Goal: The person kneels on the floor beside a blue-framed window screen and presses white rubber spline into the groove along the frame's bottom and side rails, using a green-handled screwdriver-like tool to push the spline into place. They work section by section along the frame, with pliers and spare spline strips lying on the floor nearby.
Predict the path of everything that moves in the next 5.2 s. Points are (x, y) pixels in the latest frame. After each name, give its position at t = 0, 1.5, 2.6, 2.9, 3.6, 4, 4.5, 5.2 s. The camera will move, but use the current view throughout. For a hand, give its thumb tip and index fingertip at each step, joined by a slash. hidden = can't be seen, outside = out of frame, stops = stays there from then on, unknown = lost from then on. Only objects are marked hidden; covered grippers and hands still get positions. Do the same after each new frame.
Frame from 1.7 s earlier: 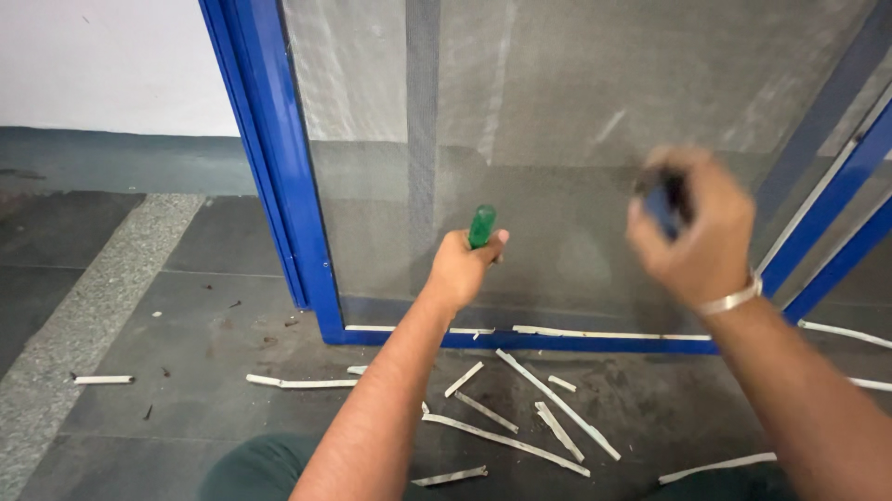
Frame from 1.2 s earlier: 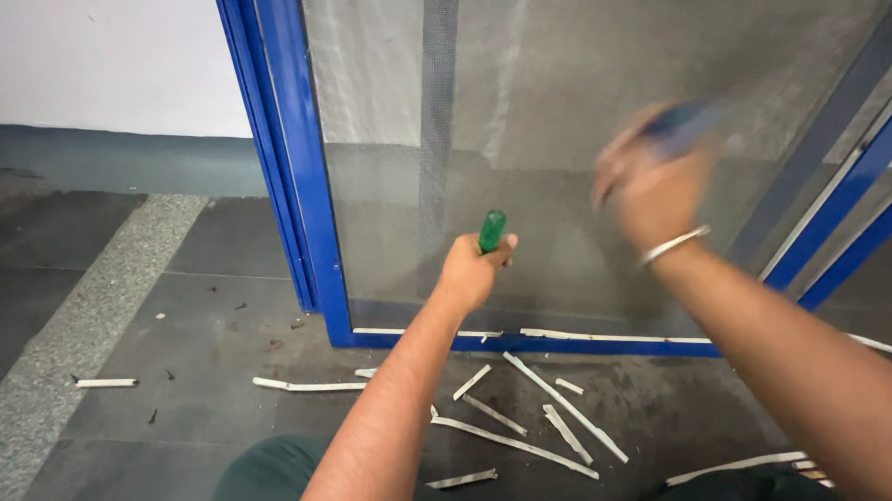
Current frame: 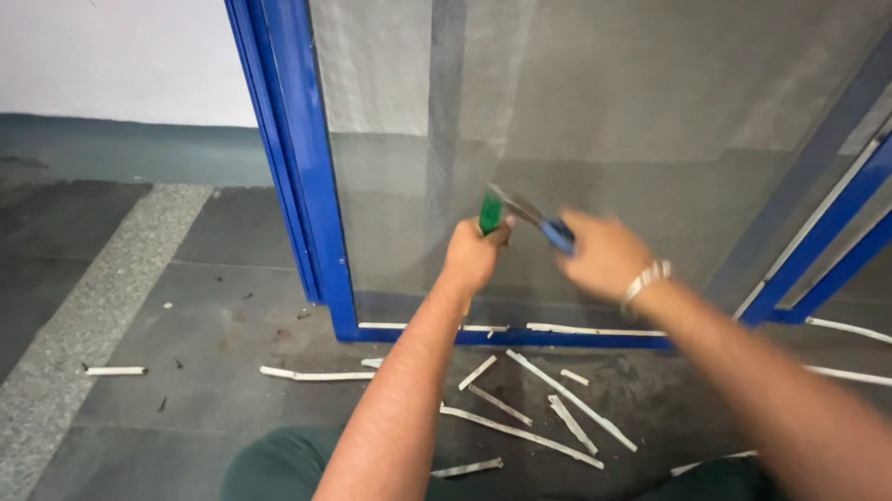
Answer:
green-handled screwdriver with yellow shaft: (489, 218) (473, 341) (488, 279) (461, 275) (468, 274) (497, 404) (551, 386) (551, 347)
blue-handled pliers: (541, 223) (606, 391) stops
left hand: (512, 222)/(505, 244) (440, 348)/(458, 295) (447, 353)/(455, 293) (470, 308)/(465, 298) (468, 318)/(465, 303) (447, 338)/(458, 307) (448, 339)/(452, 310) (452, 330)/(453, 314)
right hand: (567, 260)/(570, 244) (479, 383)/(468, 369) (497, 261)/(516, 264) (406, 217)/(435, 222) (422, 222)/(442, 214) (496, 456)/(473, 427) (588, 430)/(575, 387) (598, 376)/(594, 367)

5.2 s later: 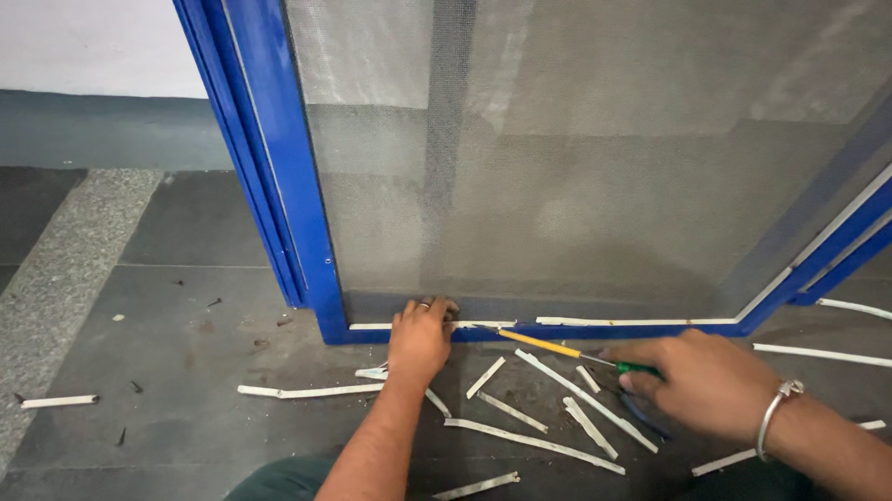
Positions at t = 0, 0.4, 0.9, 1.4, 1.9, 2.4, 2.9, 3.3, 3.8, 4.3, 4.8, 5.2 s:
green-handled screwdriver with yellow shaft: (571, 352) (576, 349) (564, 308) (550, 263) (561, 259) (548, 251) (540, 240) (534, 228) (534, 215) (532, 210) (526, 237) (516, 329)
blue-handled pliers: (631, 405) (631, 405) (631, 405) (632, 399) (826, 269) outside (621, 242) (647, 213) (839, 104) (642, 369) (644, 386) (644, 386)
left hand: (451, 328)/(451, 311) (452, 327)/(450, 312) (593, 322)/(583, 261) (586, 270)/(584, 273) (587, 273)/(596, 266) (570, 265)/(582, 260) (564, 253)/(572, 245) (555, 246)/(564, 238) (551, 233)/(559, 226) (549, 231)/(559, 224) (549, 233)/(542, 207) (447, 327)/(443, 295)
right hand: (631, 387)/(620, 372) (634, 377)/(629, 361) (493, 247)/(502, 225) (640, 424)/(640, 370) (757, 272)/(797, 237) (748, 195)/(758, 189) (672, 267)/(664, 244) (693, 230)/(694, 213) (692, 153)/(707, 139) (655, 382)/(656, 373) (501, 174)/(499, 178) (489, 259)/(482, 259)

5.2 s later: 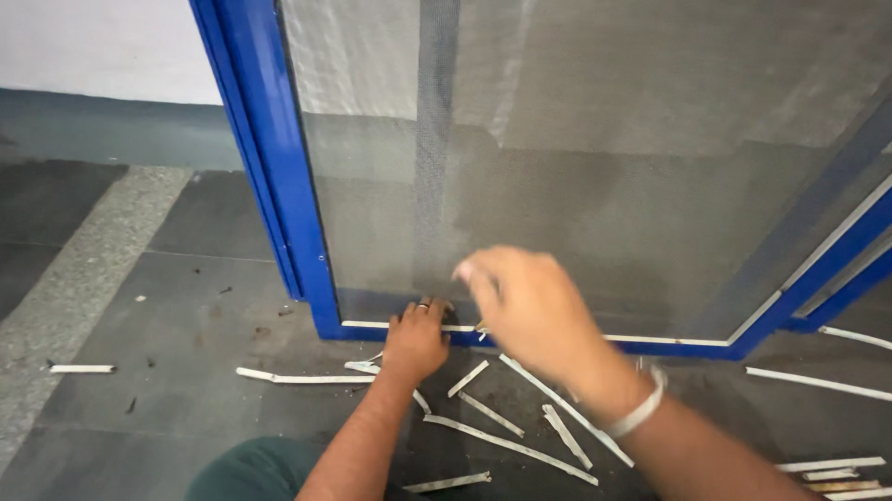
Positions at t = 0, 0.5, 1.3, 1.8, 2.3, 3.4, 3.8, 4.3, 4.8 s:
green-handled screwdriver with yellow shaft: (505, 348) (491, 433) (513, 297) (546, 394) (565, 375) (560, 328) (558, 377) (562, 347) (556, 351)
left hand: (444, 337)/(442, 305) (440, 334)/(448, 307) (440, 332)/(448, 307) (444, 342)/(453, 309) (408, 317)/(399, 299) (349, 315)/(305, 303) stops
right hand: (470, 273)/(467, 272) (469, 470)/(468, 466) (551, 279)/(544, 270) (605, 469)/(582, 419) (613, 426)/(585, 383) (596, 357)/(581, 343) (585, 414)/(568, 386) (600, 372)/(575, 352) (594, 381)/(568, 356)

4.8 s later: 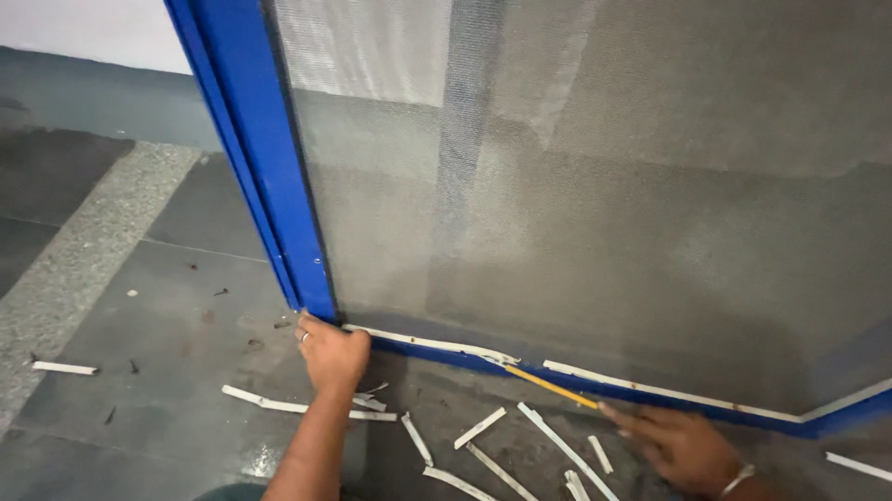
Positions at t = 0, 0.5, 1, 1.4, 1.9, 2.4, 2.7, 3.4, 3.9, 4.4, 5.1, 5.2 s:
green-handled screwdriver with yellow shaft: (585, 402) (584, 393) (577, 372) (566, 383) (498, 344) (643, 432) (613, 457) (613, 457) (604, 448) (554, 386) (539, 375) (535, 370)
longer white spline piece: (464, 349) (464, 349) (469, 345) (472, 349) (469, 334) (473, 332) (474, 332) (377, 350) (344, 407) stops
left hand: (352, 331)/(300, 312) (352, 331)/(298, 313) (355, 333)/(304, 314) (354, 332)/(301, 315) (360, 329)/(309, 313) (358, 323)/(303, 303) (451, 359)/(412, 351) (350, 340)/(367, 352) (333, 352)/(310, 358) (348, 339)/(312, 330) stops
right hand: (629, 440)/(600, 405) (622, 430)/(587, 393) (632, 399)/(605, 372) (616, 416)/(586, 380) (551, 360)/(545, 346) (713, 482)/(711, 444) (651, 441)/(661, 399) (638, 429)/(652, 386) (634, 473)/(633, 441) (596, 413)/(583, 383) (577, 396)/(558, 369) (577, 394)/(555, 367)

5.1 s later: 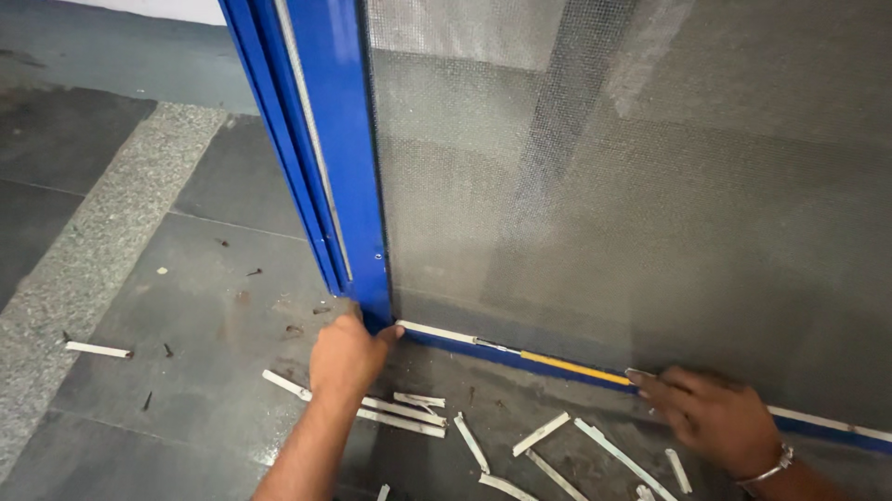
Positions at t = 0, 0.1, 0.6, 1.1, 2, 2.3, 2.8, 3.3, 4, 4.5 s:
green-handled screwdriver with yellow shaft: (613, 379) (608, 373) (605, 370) (603, 364) (583, 357) (573, 341) (575, 356) (552, 313) (563, 342) (552, 335)
right hand: (651, 401)/(629, 370) (650, 398)/(627, 368) (670, 412)/(655, 371) (713, 415)/(686, 363) (667, 395)/(652, 357) (686, 374)/(660, 329) (654, 384)/(647, 358) (646, 321)/(633, 291) (628, 361)/(627, 333) (630, 356)/(624, 335)

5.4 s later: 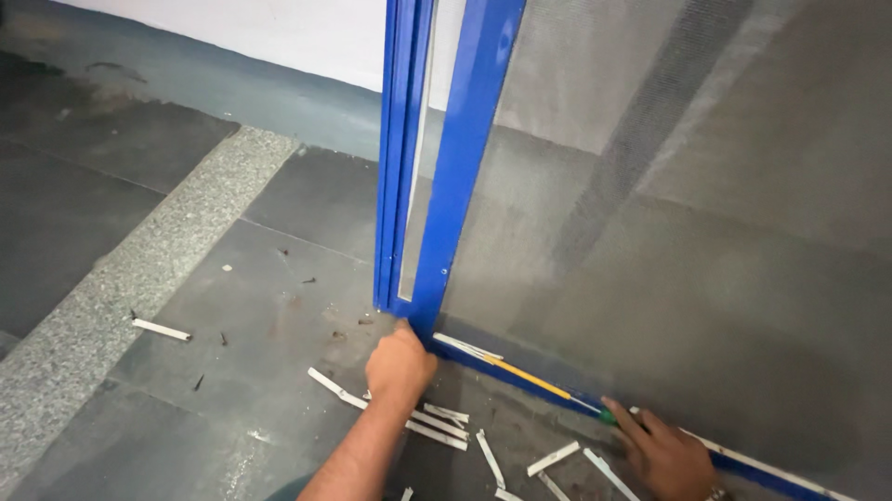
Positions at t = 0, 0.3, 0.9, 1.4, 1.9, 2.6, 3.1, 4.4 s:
green-handled screwdriver with yellow shaft: (562, 394) (564, 390) (556, 398) (553, 397) (565, 385) (673, 443) (847, 436) outside
blue-handled pliers: hidden hidden outside outside outside outside outside (637, 486)
short white spline piece: (467, 348) (467, 348) (465, 342) (465, 335) (466, 339) (569, 371) (376, 351) (376, 351)
left hand: (422, 354)/(403, 332) (419, 352)/(404, 332) (418, 352)/(405, 350) (461, 327)/(453, 334) (450, 325)/(450, 342) (562, 374)/(564, 356) (575, 493)/(563, 428) outside
right hand: (622, 444)/(604, 397) (613, 442)/(613, 393) (595, 438)/(603, 401) (592, 436)/(593, 411) (627, 438)/(603, 403) (713, 499)/(709, 469) (735, 480)/(747, 476) outside

